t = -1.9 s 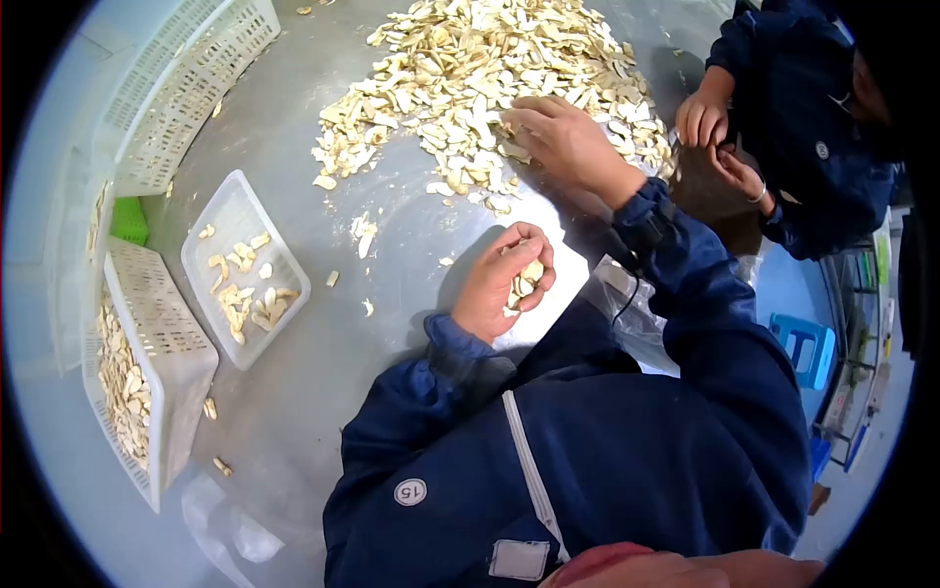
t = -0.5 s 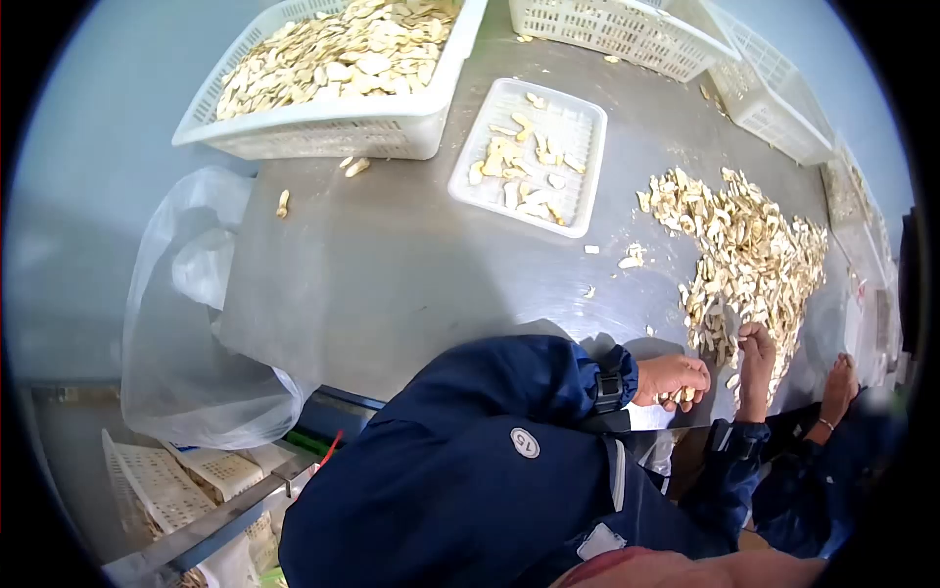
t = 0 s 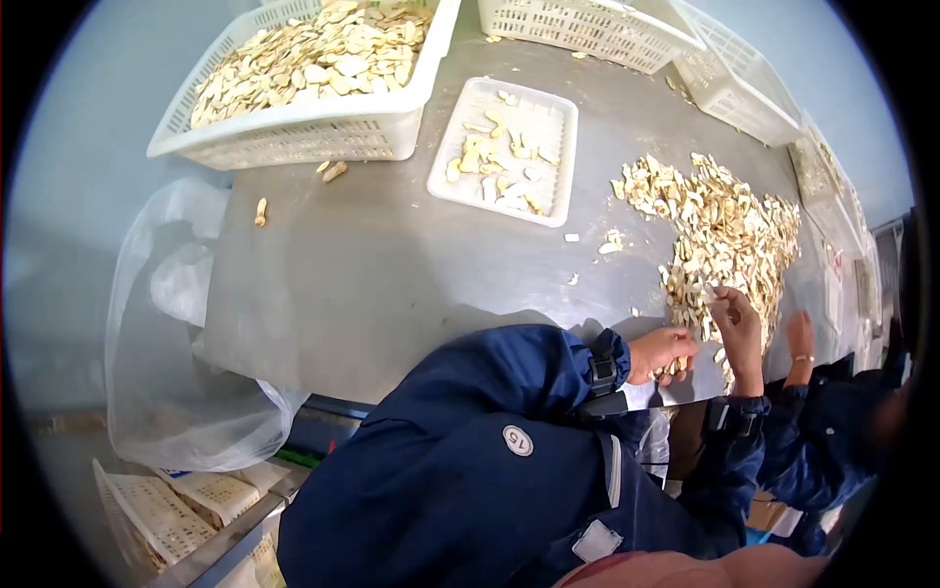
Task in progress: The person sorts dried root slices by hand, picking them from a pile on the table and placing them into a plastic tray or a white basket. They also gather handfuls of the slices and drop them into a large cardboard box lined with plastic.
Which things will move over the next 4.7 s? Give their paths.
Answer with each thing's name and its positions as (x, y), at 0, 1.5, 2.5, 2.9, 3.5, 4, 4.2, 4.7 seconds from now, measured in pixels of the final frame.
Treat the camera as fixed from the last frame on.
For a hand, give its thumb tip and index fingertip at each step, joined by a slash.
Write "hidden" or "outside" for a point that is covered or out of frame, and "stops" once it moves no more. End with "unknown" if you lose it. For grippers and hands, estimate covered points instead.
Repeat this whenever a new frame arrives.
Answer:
handful of dried root slices: (671, 367) (637, 324) (664, 342) (667, 343) (670, 349) stops
left hand: (699, 346)/(695, 354) (661, 314)/(656, 321) (677, 321)/(680, 334) (679, 321)/(682, 336) (685, 326)/(687, 340) stops
right hand: (716, 306)/(717, 292) (682, 339)/(687, 323) (749, 380)/(759, 369) (740, 377)/(742, 367) (759, 375)/(765, 366) (744, 361)/(745, 357) (752, 366)/(757, 361) (730, 366)/(738, 356)

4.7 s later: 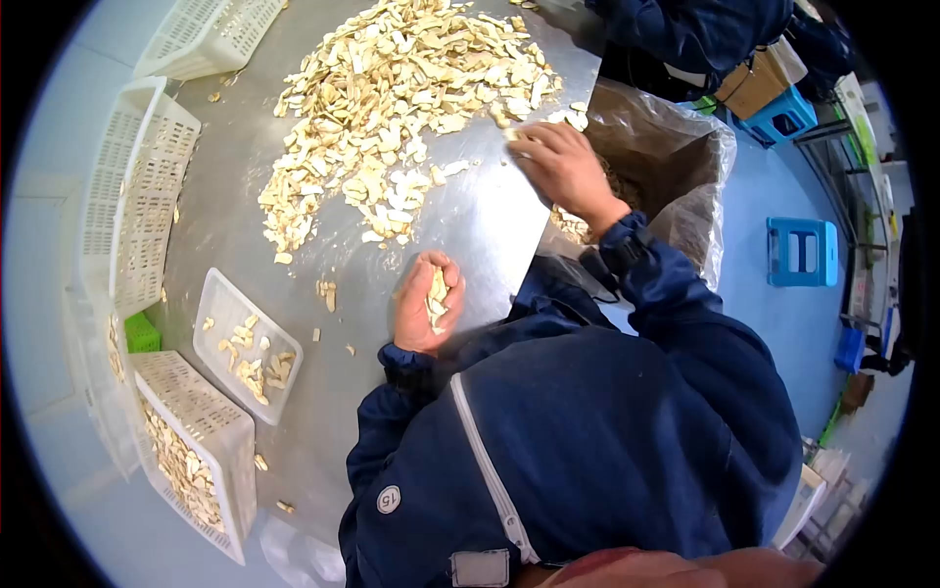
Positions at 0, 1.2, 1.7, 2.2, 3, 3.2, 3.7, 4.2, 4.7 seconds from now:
handful of dried root slices: (436, 298) (408, 319) (411, 319) (411, 317) (412, 309) (415, 313) stops
left hand: (422, 263)/(441, 263) (390, 287)/(406, 286) (394, 285)/(412, 286) (394, 285)/(411, 283) (386, 274)/(413, 276) (391, 282)/(416, 274) (396, 285)/(412, 287) stops
right hand: (523, 163)/(516, 146) (373, 238)/(348, 200) (555, 125)/(548, 97) (585, 121)/(580, 95) (436, 242)/(417, 236) (457, 221)/(441, 212) (489, 119)/(489, 78) (465, 145)/(450, 128) (554, 156)/(539, 140)

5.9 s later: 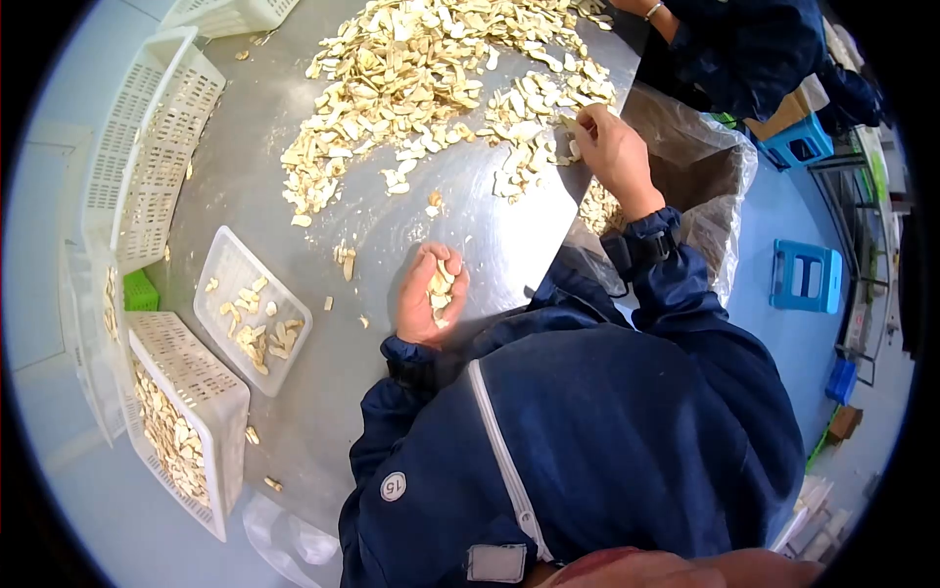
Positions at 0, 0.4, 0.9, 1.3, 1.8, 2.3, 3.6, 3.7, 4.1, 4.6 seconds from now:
right hand: (578, 131)/(583, 122) (495, 174)/(492, 155) (608, 118)/(597, 101) (550, 65)/(552, 56) (515, 123)/(515, 111) (548, 123)/(537, 115) (621, 126)/(624, 119) (632, 128)/(633, 121) (609, 111)/(616, 110) (413, 128)/(408, 97)

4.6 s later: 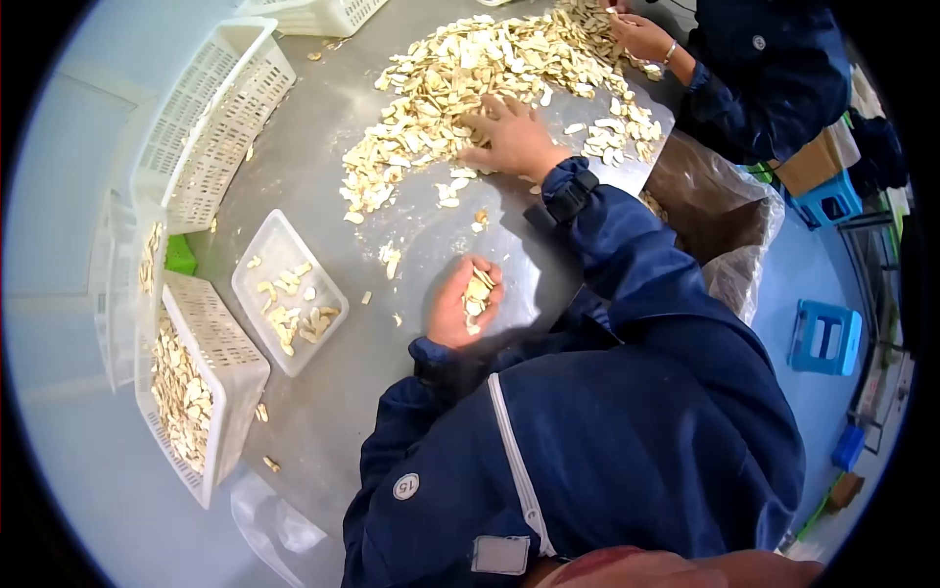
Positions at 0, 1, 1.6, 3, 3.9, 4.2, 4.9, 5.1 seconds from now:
right hand: (470, 149)/(468, 121) (628, 154)/(616, 123) (625, 151)/(628, 117) (609, 118)/(610, 111) (533, 196)/(521, 181) (580, 220)/(576, 215) (624, 160)/(627, 140) (614, 153)/(616, 143)

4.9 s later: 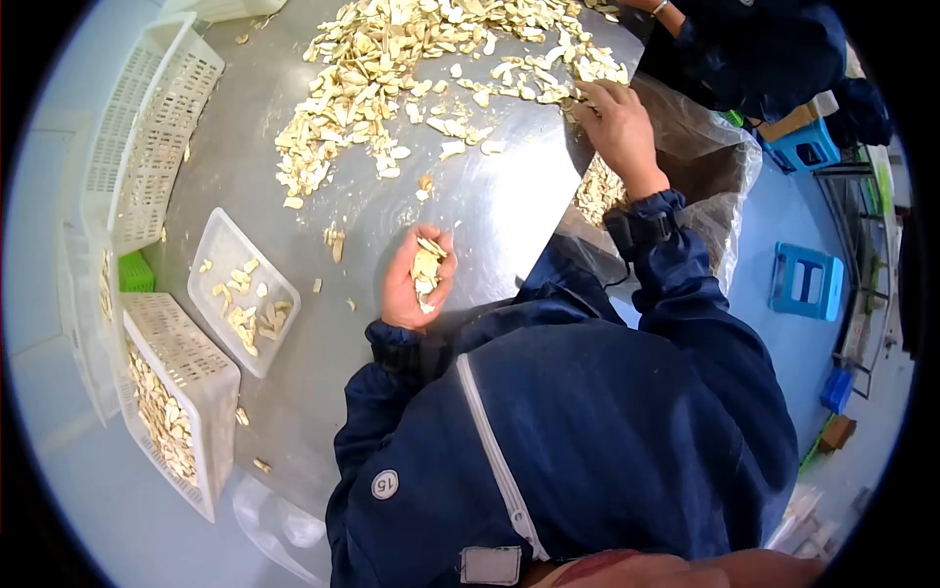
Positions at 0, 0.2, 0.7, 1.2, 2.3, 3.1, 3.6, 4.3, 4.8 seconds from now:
handful of dried root slices: (426, 272) (425, 271) (425, 272) (427, 272) (390, 308) (386, 314) (409, 275) stops
left hand: (406, 236)/(431, 233) (406, 237)/(427, 238) (408, 236)/(429, 239) (410, 236)/(430, 238) (367, 279)/(388, 280) (364, 285)/(384, 287) (384, 244)/(404, 243) (386, 243)/(408, 243) (391, 240)/(412, 242)
right hand: (582, 107)/(584, 85) (570, 100)/(572, 88) (575, 106)/(576, 98) (490, 165)/(485, 121) (475, 123)/(458, 84) (420, 120)/(400, 99) (432, 94)/(430, 72) (442, 120)/(433, 101) (445, 113)/(426, 105)

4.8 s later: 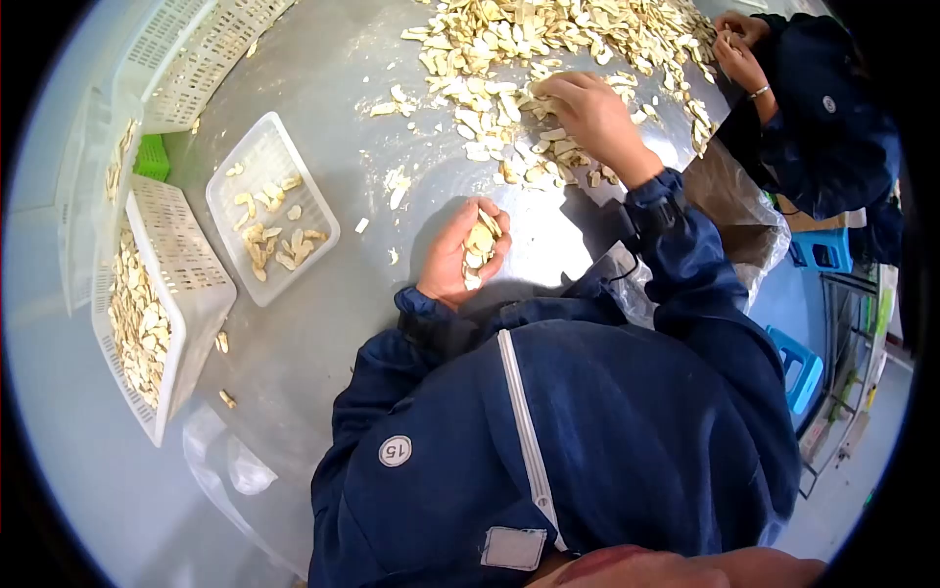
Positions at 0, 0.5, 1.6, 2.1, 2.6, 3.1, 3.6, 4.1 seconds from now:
pale dried root slice: hidden hidden hidden hidden hidden (546, 116) (583, 123) hidden
left hand: (468, 204)/(490, 213) (466, 204)/(490, 213) (472, 220)/(488, 200) stops
right hand: (557, 103)/(542, 90) (536, 100)/(530, 93) (555, 135)/(555, 127) (577, 141)/(581, 141) (602, 118)/(597, 113) (549, 122)/(552, 116) (594, 133)/(586, 114) (530, 174)/(520, 148)

